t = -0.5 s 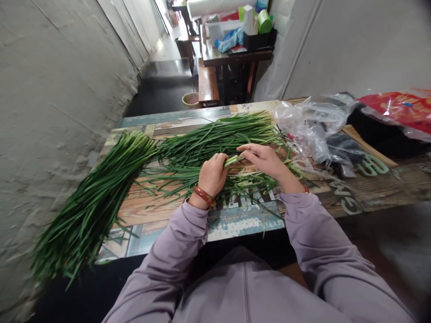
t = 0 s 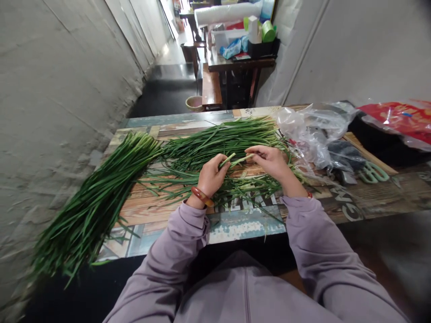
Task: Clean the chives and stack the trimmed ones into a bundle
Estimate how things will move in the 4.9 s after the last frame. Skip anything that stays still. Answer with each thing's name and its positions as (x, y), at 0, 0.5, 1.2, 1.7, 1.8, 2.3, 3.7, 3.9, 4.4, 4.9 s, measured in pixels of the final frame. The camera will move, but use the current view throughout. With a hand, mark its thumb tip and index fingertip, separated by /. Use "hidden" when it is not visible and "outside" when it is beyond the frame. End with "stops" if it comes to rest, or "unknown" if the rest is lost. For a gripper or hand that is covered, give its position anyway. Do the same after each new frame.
left hand: (229, 163)/(228, 166) (232, 165)/(230, 170) (236, 168)/(231, 176) (229, 161)/(231, 166) (231, 163)/(230, 170) (229, 161)/(230, 167) (230, 164)/(228, 170) (229, 164)/(228, 170) (233, 166)/(231, 172) (234, 167)/(229, 174)
right hand: (249, 155)/(244, 152) (239, 164)/(238, 165) (254, 149)/(254, 150) (237, 161)/(238, 160) (237, 161)/(237, 161) (241, 169)/(241, 171) (262, 147)/(259, 160) (251, 149)/(249, 155) (237, 165)/(236, 165) (254, 150)/(251, 150)

